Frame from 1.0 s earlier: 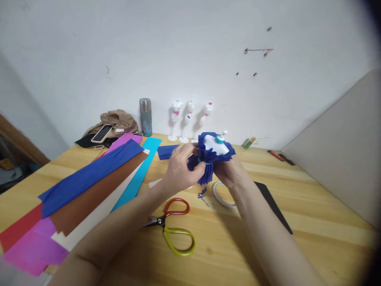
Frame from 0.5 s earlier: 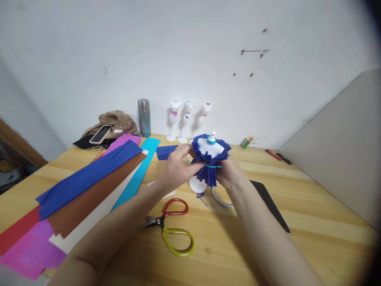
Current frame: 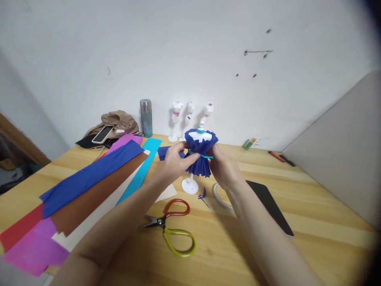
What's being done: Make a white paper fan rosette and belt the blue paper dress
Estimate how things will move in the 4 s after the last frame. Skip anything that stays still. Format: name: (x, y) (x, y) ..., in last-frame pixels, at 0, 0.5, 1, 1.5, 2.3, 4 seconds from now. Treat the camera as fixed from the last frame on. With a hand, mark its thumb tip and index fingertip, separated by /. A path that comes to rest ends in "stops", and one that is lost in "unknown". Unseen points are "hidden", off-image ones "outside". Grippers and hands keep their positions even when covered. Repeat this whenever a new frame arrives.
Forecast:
thin turquoise paper strip: (202, 156) (195, 153) (192, 156) (190, 156) (199, 183) (195, 228)
left hand: (197, 154)/(197, 146) (195, 153)/(194, 145) (191, 157)/(191, 149) (192, 160)/(192, 152) (185, 189)/(191, 187) (180, 189)/(178, 198)
right hand: (212, 142)/(200, 147) (209, 147)/(192, 146) (194, 160)/(192, 151) (197, 158)/(200, 154) (210, 182)/(219, 186) (218, 195)/(217, 197)

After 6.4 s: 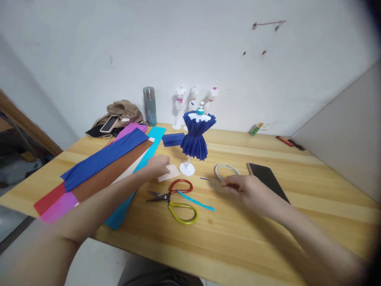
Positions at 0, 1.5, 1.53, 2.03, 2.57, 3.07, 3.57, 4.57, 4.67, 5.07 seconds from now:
mini mannequin in blue paper dress: (195, 137) (195, 137) (195, 137) (197, 137) (186, 126) (188, 124) (194, 125) stops
thin turquoise paper strip: (197, 203) (192, 200) (192, 204) (210, 165) (194, 160) (195, 163) (195, 166) (192, 162) (192, 163) (193, 168)
white paper piece: (169, 173) (158, 159) (158, 159) (158, 159) (158, 159) (158, 159) (158, 159) (161, 163) (161, 163) (180, 160)
left hand: (166, 171)/(167, 167) (174, 179)/(172, 185) (174, 176)/(173, 180) (192, 163)/(191, 163) (185, 150)/(184, 154) (187, 147)/(187, 151) (189, 148)/(189, 153) (163, 158)/(165, 156) (162, 160)/(164, 159) (186, 153)/(184, 146)
right hand: (224, 186)/(224, 193) (204, 208)/(205, 208) (204, 207)/(206, 209) (213, 166)/(214, 171) (199, 165)/(200, 169) (197, 163)/(197, 167) (197, 162)/(196, 166) (195, 161)/(192, 164) (192, 163)/(189, 164) (187, 154)/(189, 145)

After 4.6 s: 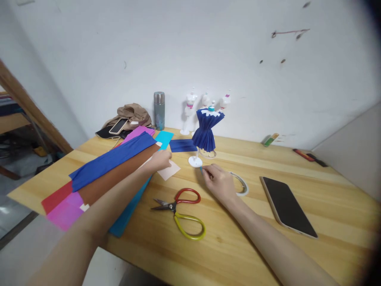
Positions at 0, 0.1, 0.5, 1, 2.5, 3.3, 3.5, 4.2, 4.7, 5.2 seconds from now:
thin turquoise paper strip: (202, 171) (202, 172) (205, 180) stops
white paper piece: (170, 169) (169, 169) (193, 170) (214, 156) (205, 159) (204, 160) (202, 164) (204, 161) (199, 150) (186, 153)
left hand: (170, 164)/(172, 162) (169, 166)/(171, 164) (195, 161)/(194, 153) (207, 145)/(201, 144) (206, 145)/(204, 149) (202, 157)/(201, 158) (200, 157)/(198, 161) (205, 159)/(202, 158) (200, 146)/(203, 152) (189, 140)/(192, 137)
right hand: (204, 170)/(201, 172) (201, 171)/(197, 172) (198, 163)/(200, 153) (219, 145)/(222, 147) (211, 158)/(210, 154) (211, 153)/(212, 157) (210, 155)/(206, 152) (216, 154)/(214, 156) (209, 161)/(204, 163) (200, 173)/(193, 176)

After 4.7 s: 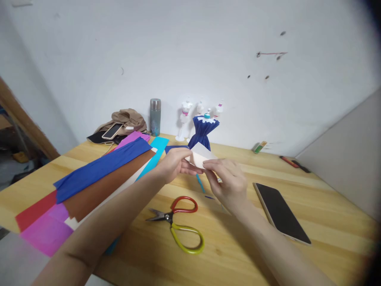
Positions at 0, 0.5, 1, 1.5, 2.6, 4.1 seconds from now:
white paper piece: (201, 156) (188, 158) (191, 160) (177, 157) (194, 171) (195, 173)
left hand: (197, 152)/(200, 158) (186, 146)/(189, 144) (193, 150)/(196, 151) (169, 134)/(170, 135) (203, 162)/(201, 163) (199, 149)/(197, 154)
right hand: (207, 168)/(203, 170) (198, 181)/(192, 183) (203, 172)/(198, 165) (201, 182)/(198, 186) (209, 163)/(212, 171) (218, 159)/(219, 162)

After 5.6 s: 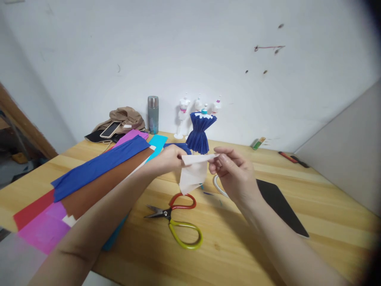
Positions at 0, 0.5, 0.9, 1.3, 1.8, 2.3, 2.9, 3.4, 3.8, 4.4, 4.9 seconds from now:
white paper piece: (194, 171) (191, 162) (188, 161) (173, 166) (179, 176) (195, 171) (198, 167) (195, 170) (196, 170) (196, 166) (199, 165)
left hand: (187, 164)/(183, 165) (189, 157)/(190, 158) (194, 144)/(193, 146) (161, 127)/(156, 132) (147, 146)/(148, 144) (180, 167)/(195, 155) (194, 162)/(195, 167) (196, 155)/(197, 158) (196, 153)/(202, 151) (205, 148)/(199, 152) (201, 148)/(197, 151)
right hand: (216, 154)/(216, 152) (188, 173)/(189, 171) (183, 189)/(181, 185) (185, 189)/(185, 187) (189, 176)/(189, 167) (207, 159)/(202, 157) (208, 160)/(206, 161) (210, 156)/(213, 160) (210, 156)/(212, 157) (216, 155)/(220, 158) (216, 154)/(220, 157)

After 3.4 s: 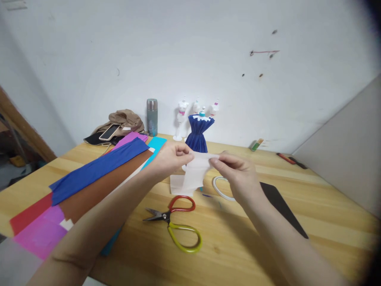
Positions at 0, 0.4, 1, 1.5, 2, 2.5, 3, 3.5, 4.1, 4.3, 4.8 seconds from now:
white paper piece: (193, 172) (194, 172) (195, 168) (197, 167) (200, 167) (199, 167) (199, 167) (199, 167) stops
left hand: (194, 157)/(195, 160) (195, 155)/(200, 153) (204, 150)/(198, 154) (199, 150)/(196, 153) (204, 158)/(201, 148) (202, 153)/(200, 150) (202, 154)/(203, 151) (199, 153)/(201, 148) (194, 156)/(199, 155) (195, 156)/(200, 154) (197, 154)/(201, 152)
right hand: (209, 158)/(211, 162) (208, 157)/(210, 159) (214, 157)/(218, 159) (214, 156)/(218, 159) (213, 157)/(220, 157) (211, 161)/(217, 155) (212, 158)/(217, 157) (212, 158)/(216, 153) (212, 157)/(214, 158) (211, 158)/(214, 157) (209, 159)/(212, 154)

